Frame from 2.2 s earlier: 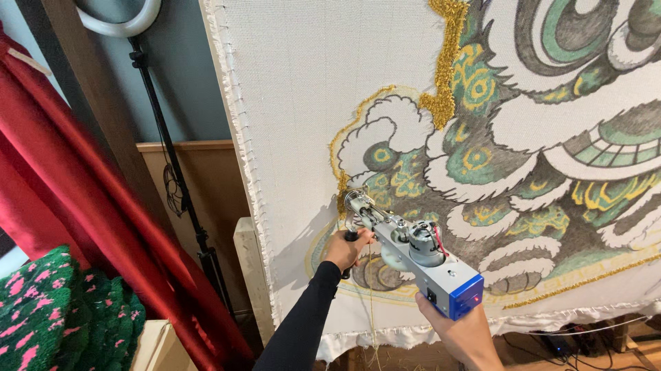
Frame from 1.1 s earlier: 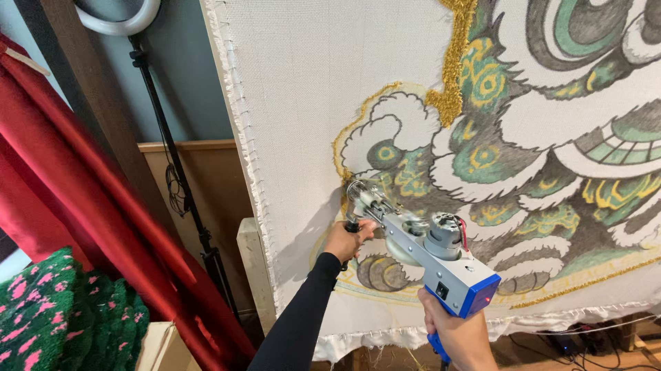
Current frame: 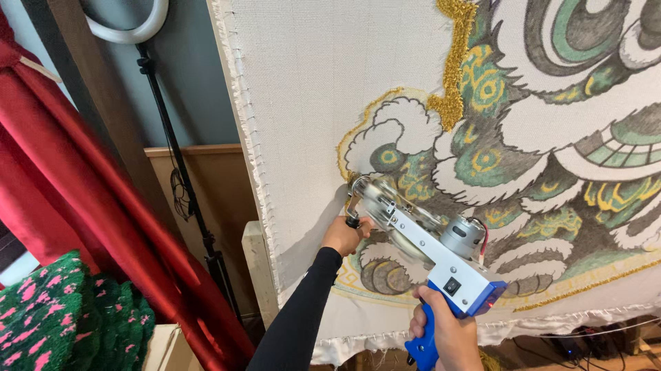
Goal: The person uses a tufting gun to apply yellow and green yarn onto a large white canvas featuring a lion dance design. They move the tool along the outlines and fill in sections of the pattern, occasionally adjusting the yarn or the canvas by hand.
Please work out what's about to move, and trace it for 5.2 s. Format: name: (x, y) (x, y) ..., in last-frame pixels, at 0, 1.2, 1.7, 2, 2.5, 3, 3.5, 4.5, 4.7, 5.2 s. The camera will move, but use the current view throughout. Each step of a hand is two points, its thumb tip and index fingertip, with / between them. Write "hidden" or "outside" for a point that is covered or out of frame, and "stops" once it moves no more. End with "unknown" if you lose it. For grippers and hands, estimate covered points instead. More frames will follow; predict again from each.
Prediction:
blue and silver tufting gun: (434, 254) (487, 280) (467, 274) (454, 264) (431, 257) (436, 256) (480, 271) (473, 266) (469, 264) (429, 257)
left hand: (372, 224)/(371, 226) (410, 251)/(408, 251) (399, 251)/(396, 251) (394, 244)/(390, 243) (373, 227)/(373, 229) (376, 226)/(373, 224) (413, 244)/(409, 251) (407, 250)/(407, 257) (407, 247)/(404, 252) (378, 231)/(375, 235)
right hand: (422, 289)/(418, 294) (499, 341)/(473, 323) (475, 330)/(453, 318) (459, 317)/(443, 307) (419, 298)/(421, 300) (425, 296)/(422, 297) (492, 329)/(472, 310) (485, 323)/(464, 309) (478, 317)/(460, 305) (418, 299)/(416, 295)

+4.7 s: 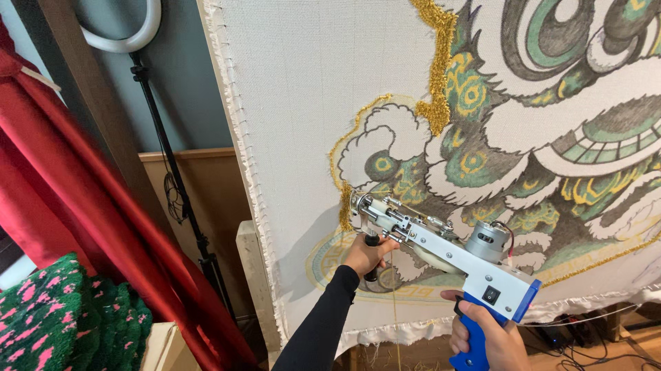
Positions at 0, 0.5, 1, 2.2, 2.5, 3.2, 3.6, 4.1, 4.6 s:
blue and silver tufting gun: (454, 257) (417, 252) (418, 247) (471, 269) (464, 264) (427, 246) (425, 242) (429, 239) (440, 243)
left hand: (396, 243)/(394, 248) (369, 229)/(366, 233) (363, 222)/(361, 227) (406, 252)/(404, 245) (399, 248)/(395, 242) (364, 227)/(361, 232) (360, 223)/(356, 229) (364, 221)/(359, 226) (378, 227)/(372, 225)
right hand: (463, 306)/(446, 295) (407, 291)/(405, 287) (409, 282)/(406, 289) (484, 323)/(459, 309) (474, 314)/(452, 305) (419, 281)/(405, 288) (416, 275)/(403, 282) (420, 274)/(408, 282) (437, 285)/(416, 283)

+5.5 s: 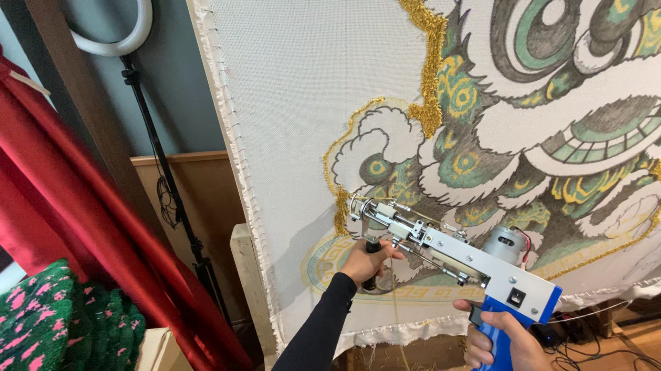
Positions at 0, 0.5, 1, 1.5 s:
blue and silver tufting gun: (470, 260) (461, 252) (410, 243) (422, 239)
left hand: (392, 246)/(392, 249) (387, 240)/(385, 248) (363, 225)/(363, 228) (351, 224)/(342, 226)
right hand: (485, 314)/(457, 308) (469, 305)/(444, 298) (406, 288)/(406, 277) (412, 282)/(402, 282)

